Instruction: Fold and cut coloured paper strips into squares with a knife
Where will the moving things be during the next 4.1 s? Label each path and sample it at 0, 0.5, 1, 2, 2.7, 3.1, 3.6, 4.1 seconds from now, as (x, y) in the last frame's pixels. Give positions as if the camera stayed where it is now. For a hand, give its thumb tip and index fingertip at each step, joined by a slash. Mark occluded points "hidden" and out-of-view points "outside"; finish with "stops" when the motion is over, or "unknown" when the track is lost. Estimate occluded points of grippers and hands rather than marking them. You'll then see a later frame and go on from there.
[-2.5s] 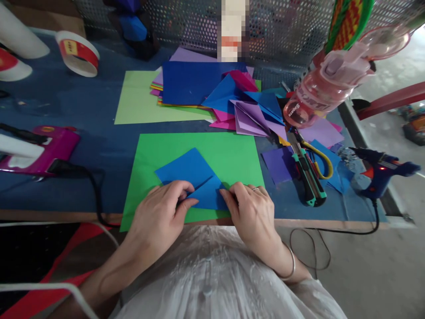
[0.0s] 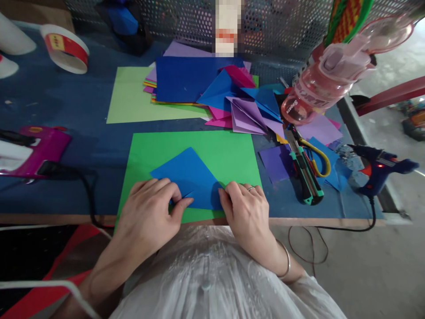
left hand: (187, 195)/(176, 207) (184, 196)/(175, 207) (166, 199)/(177, 195) (219, 237)/(220, 196) (219, 242)/(222, 197) (219, 239)/(226, 203) (222, 241)/(222, 200) (201, 237)/(206, 203)
right hand: (223, 187)/(227, 201) (223, 188)/(228, 200) (223, 189)/(227, 200) (227, 198)/(243, 177) (249, 203)/(252, 179) (249, 224)/(237, 201) (225, 226)/(221, 208) (218, 227)/(208, 209)

